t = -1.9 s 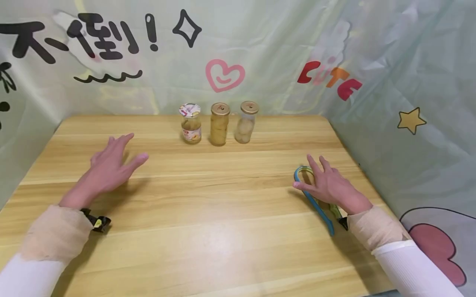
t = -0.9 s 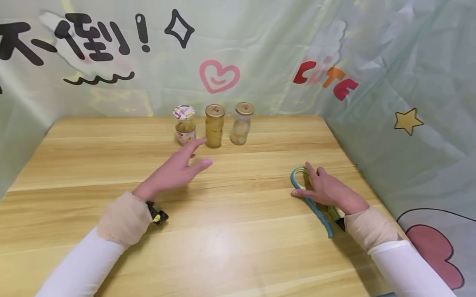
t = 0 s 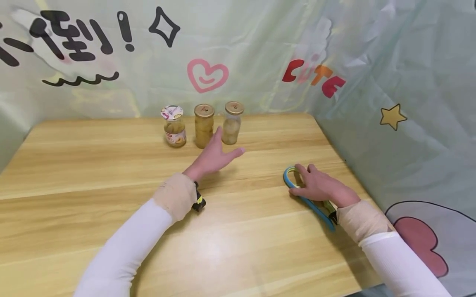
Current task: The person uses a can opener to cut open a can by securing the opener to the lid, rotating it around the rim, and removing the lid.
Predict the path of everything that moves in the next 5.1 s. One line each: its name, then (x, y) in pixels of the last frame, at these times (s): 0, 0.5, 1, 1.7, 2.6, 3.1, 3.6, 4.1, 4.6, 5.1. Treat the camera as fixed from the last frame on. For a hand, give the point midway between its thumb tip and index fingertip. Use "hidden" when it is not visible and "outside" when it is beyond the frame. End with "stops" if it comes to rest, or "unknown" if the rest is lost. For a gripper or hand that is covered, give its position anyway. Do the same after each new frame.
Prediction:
clear glass jar of pale fruit: (231, 128) (231, 128) (231, 128) (234, 124) (238, 134) (242, 141) (244, 147) (245, 149) (245, 151) (246, 153)
gold metal jar lid: (234, 107) (234, 107) (234, 107) (236, 109) (241, 120) (245, 126) (247, 131) (249, 134) (249, 136) (250, 138)
blue and yellow jar opener: (312, 196) (312, 196) (312, 196) (314, 196) (309, 183) (300, 174) (288, 163) (284, 149) (279, 143) (274, 134)
left hand: (235, 136) (237, 128) (237, 117) (240, 118) (245, 128) (248, 136) (251, 140) (252, 143) (253, 144) (254, 147)
right hand: (296, 178) (297, 179) (297, 179) (297, 180) (298, 171) (290, 161) (285, 155) (282, 139) (275, 129) (275, 125)

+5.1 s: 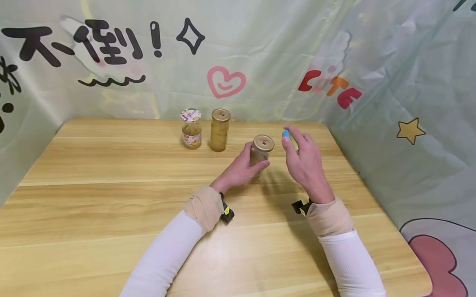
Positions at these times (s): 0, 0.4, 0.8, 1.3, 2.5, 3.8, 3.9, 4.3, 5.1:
clear glass jar of pale fruit: (259, 158) (261, 160) (261, 163) (260, 167) hidden hidden hidden hidden hidden
gold metal jar lid: (264, 143) (265, 145) (266, 149) (274, 151) (269, 154) stops
blue and yellow jar opener: (289, 139) (293, 144) (293, 152) (294, 161) stops
left hand: (267, 151) (269, 154) (272, 158) (273, 161) (280, 164) stops
right hand: (289, 131) (290, 132) (284, 139) (276, 146) (271, 155) stops

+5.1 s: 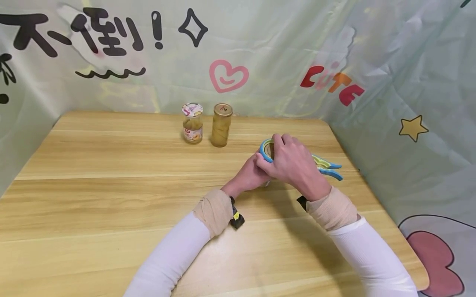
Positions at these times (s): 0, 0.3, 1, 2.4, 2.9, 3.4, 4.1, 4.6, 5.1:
right hand: (273, 155) (273, 153) (273, 153) (274, 152) (274, 156) (280, 159) stops

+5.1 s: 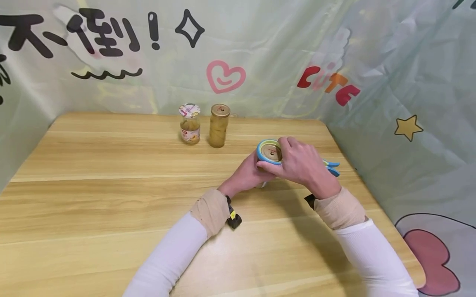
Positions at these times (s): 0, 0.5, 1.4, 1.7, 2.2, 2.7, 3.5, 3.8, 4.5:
blue and yellow jar opener: (296, 159) (294, 160) (293, 161) (294, 161) (293, 160) (294, 156) (291, 152) stops

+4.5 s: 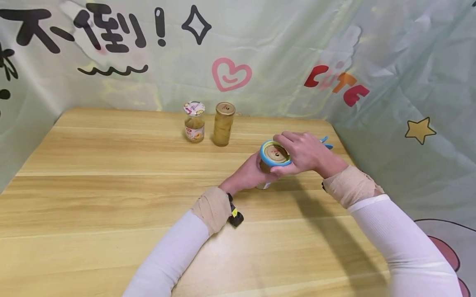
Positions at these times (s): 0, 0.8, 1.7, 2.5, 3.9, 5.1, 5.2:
gold metal jar lid: (276, 153) (277, 152) (276, 148) (300, 155) hidden (284, 203) (284, 203)
blue and yellow jar opener: (296, 149) (297, 146) (300, 141) (328, 147) (296, 203) (303, 202) (302, 202)
right hand: (278, 155) (279, 155) (279, 152) (303, 159) (297, 208) (291, 203) (290, 202)

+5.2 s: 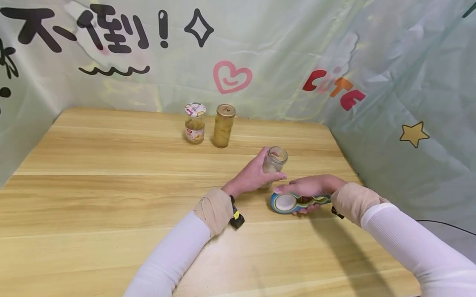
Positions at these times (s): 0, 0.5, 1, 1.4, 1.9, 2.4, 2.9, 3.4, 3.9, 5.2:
clear glass jar of pale fruit: (273, 166) (273, 166) (273, 166) (273, 166) (273, 166) (273, 166) (273, 166) (273, 166) (268, 185) (279, 173)
blue and yellow jar opener: (301, 203) (300, 203) (302, 203) (303, 205) (303, 206) (294, 215) (287, 207) (281, 182) (286, 162) (307, 151)
left hand: (287, 165) (287, 165) (288, 165) (288, 165) (288, 166) (288, 164) (287, 164) (284, 170) (291, 169) (230, 131)
right hand: (289, 203) (287, 204) (291, 206) (294, 208) (294, 209) (285, 216) (287, 209) (285, 184) (289, 160) (306, 143)

